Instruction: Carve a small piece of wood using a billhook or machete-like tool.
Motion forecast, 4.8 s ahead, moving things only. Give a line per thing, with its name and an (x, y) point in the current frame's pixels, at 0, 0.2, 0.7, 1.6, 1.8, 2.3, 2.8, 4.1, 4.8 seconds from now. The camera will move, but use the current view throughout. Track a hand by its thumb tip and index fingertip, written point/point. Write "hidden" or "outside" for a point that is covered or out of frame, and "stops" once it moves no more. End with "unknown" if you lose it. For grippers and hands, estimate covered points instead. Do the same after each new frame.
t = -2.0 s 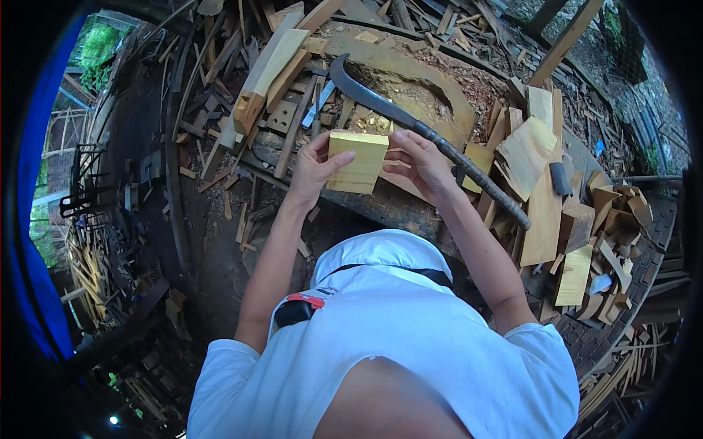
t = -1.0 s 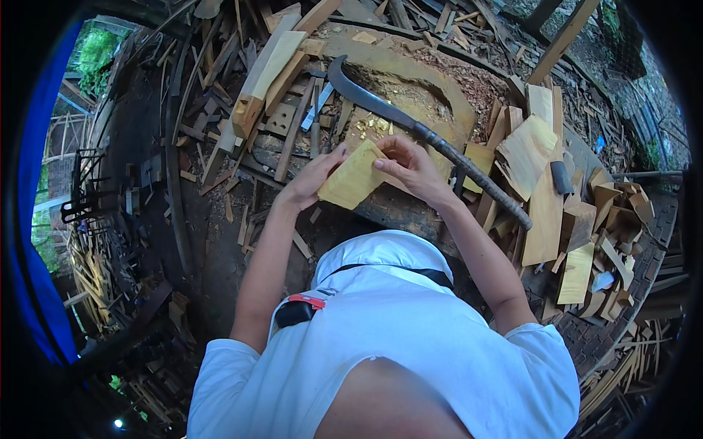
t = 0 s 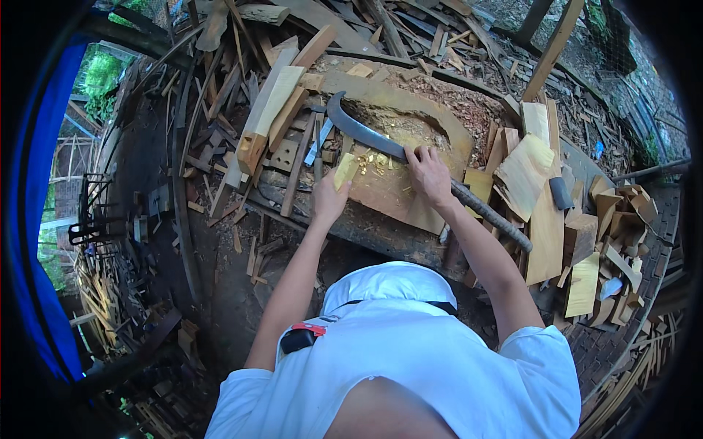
small yellow wood block: (345, 171) (345, 170) (342, 173) (344, 172) (344, 192) (357, 203) (362, 207) (370, 187) (384, 181)
long-handled billhook: (422, 162) (416, 171) (394, 176) (397, 187) (413, 176) (422, 167) (430, 172) stops
left hand: (349, 182)/(341, 170) (349, 183)/(342, 169) (345, 184)/(338, 171) (345, 186)/(339, 171) (345, 202)/(345, 188) (353, 213)/(358, 197) (359, 221)/(364, 201) (365, 202)/(366, 179) (369, 183)/(373, 172)
right hand: (414, 166)/(408, 148) (409, 176)/(404, 155) (394, 187)/(382, 153) (398, 192)/(385, 165) (407, 178)/(392, 158) (418, 173)/(407, 155) (388, 179)/(387, 187) (395, 188)/(387, 172) (404, 181)/(401, 167)

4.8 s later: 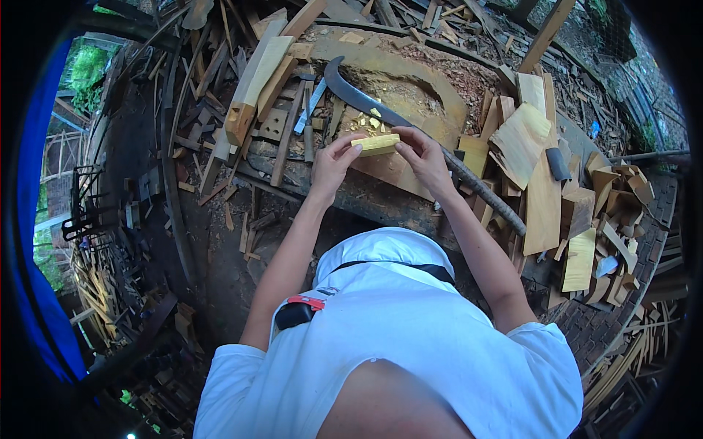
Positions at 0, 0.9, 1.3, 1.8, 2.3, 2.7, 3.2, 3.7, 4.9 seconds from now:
left hand: (359, 147)/(364, 137) (347, 141)/(361, 136) (356, 144)/(361, 136) (354, 141)/(358, 132) (382, 151)/(384, 134) (335, 135)/(337, 120) (325, 138)/(340, 131) (327, 141)/(345, 138) (357, 161)/(354, 142)

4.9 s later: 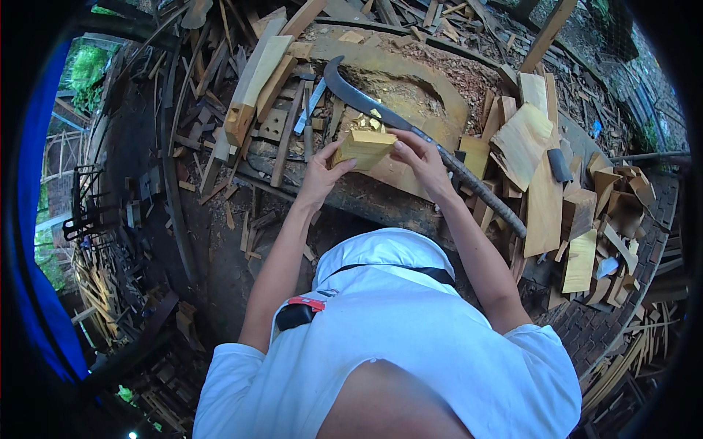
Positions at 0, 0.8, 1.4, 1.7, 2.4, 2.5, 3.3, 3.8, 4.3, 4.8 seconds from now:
left hand: (357, 163)/(353, 143) (361, 165)/(358, 145) (361, 157)/(354, 139) (366, 159)/(357, 141) (364, 154)/(353, 134) (367, 152)/(356, 130) (361, 160)/(355, 136) (352, 157)/(341, 139) stops
right hand: (396, 143)/(391, 130) (375, 146)/(374, 141) (419, 117)/(414, 101) (624, 387)/(614, 394) (605, 434)/(595, 433) (595, 438)/(587, 435) (566, 430)/(559, 422) (508, 286)/(473, 275) (437, 221)/(436, 210) (439, 204)/(444, 193)

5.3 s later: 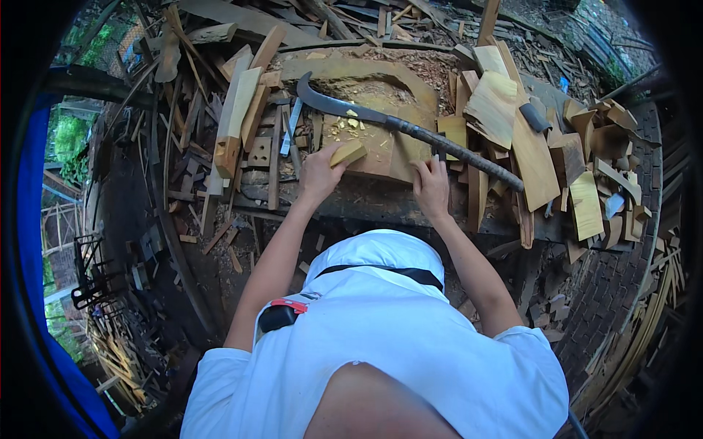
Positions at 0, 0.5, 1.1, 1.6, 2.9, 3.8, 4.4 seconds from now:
small yellow wood block: (348, 155) (349, 150) (325, 170) stops
long-handled billhook: (400, 124) (398, 123) (378, 173) (365, 175) stops
left hand: (346, 161)/(342, 144) (349, 158)/(344, 139) (324, 183)/(316, 180) (325, 183)/(322, 183) (324, 181)/(315, 166) (321, 178)/(319, 171) (324, 179)/(319, 171)
right hand: (416, 173)/(414, 164) (392, 131)/(382, 110) (378, 179)/(364, 151) (372, 183)/(347, 157) (362, 177)/(347, 154) (371, 182)/(350, 154) (374, 182)/(354, 153)

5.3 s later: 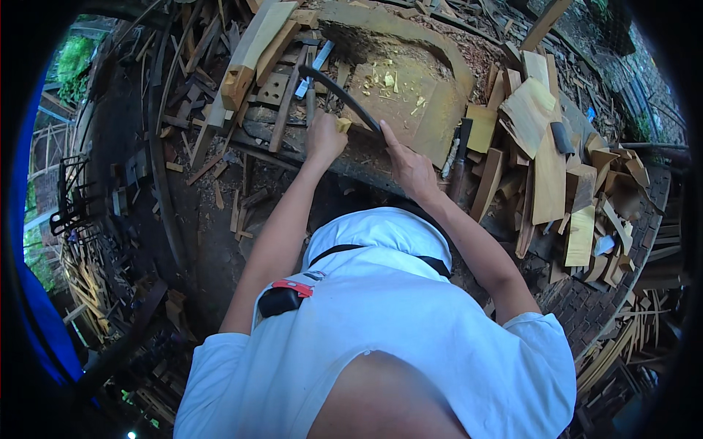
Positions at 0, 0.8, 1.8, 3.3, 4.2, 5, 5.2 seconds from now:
small yellow wood block: (342, 126) (333, 130) (346, 121) (338, 136) (334, 135) (350, 134) (356, 129)
long-handled billhook: (392, 146) (411, 142) (396, 143) (397, 142) (423, 93) stops
left hand: (340, 133)/(334, 126) (342, 132)/(337, 113) (345, 129)/(336, 124) (343, 139)/(340, 120) (311, 125)/(317, 118) (310, 124)/(329, 117) (313, 127)/(329, 116)
right hand: (393, 158)/(382, 124) (404, 141)/(400, 111) (391, 148)/(384, 118) (392, 143)/(384, 116) (388, 123)/(367, 90) (375, 146)/(369, 129) (388, 139)/(378, 127)

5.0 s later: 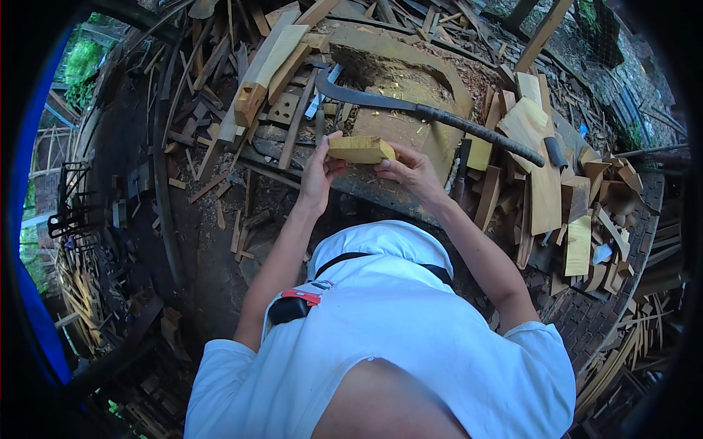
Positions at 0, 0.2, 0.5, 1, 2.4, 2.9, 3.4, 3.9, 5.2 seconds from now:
small yellow wood block: (360, 150) (366, 145) (376, 145) (367, 168) (349, 167) (348, 151) (355, 137) (342, 150) (350, 152)
long-handled billhook: (428, 112) (428, 112) (428, 112) (428, 112) (417, 129) (414, 143) (414, 142) (414, 143) (394, 151)
left hand: (323, 140)/(340, 135) (327, 142)/(340, 133) (359, 164)/(347, 128) (359, 180)/(360, 152) (351, 161)/(340, 155) (354, 143)/(342, 132) (366, 142)/(356, 126) (348, 158)/(341, 141) (353, 161)/(348, 154)
right hand: (384, 162)/(378, 146) (396, 155)/(386, 145) (403, 149)/(389, 158) (391, 155)/(386, 177) (408, 135)/(407, 126) (403, 146)/(408, 139) (403, 145)/(407, 138) (402, 145)/(406, 137) (389, 156)/(394, 151)

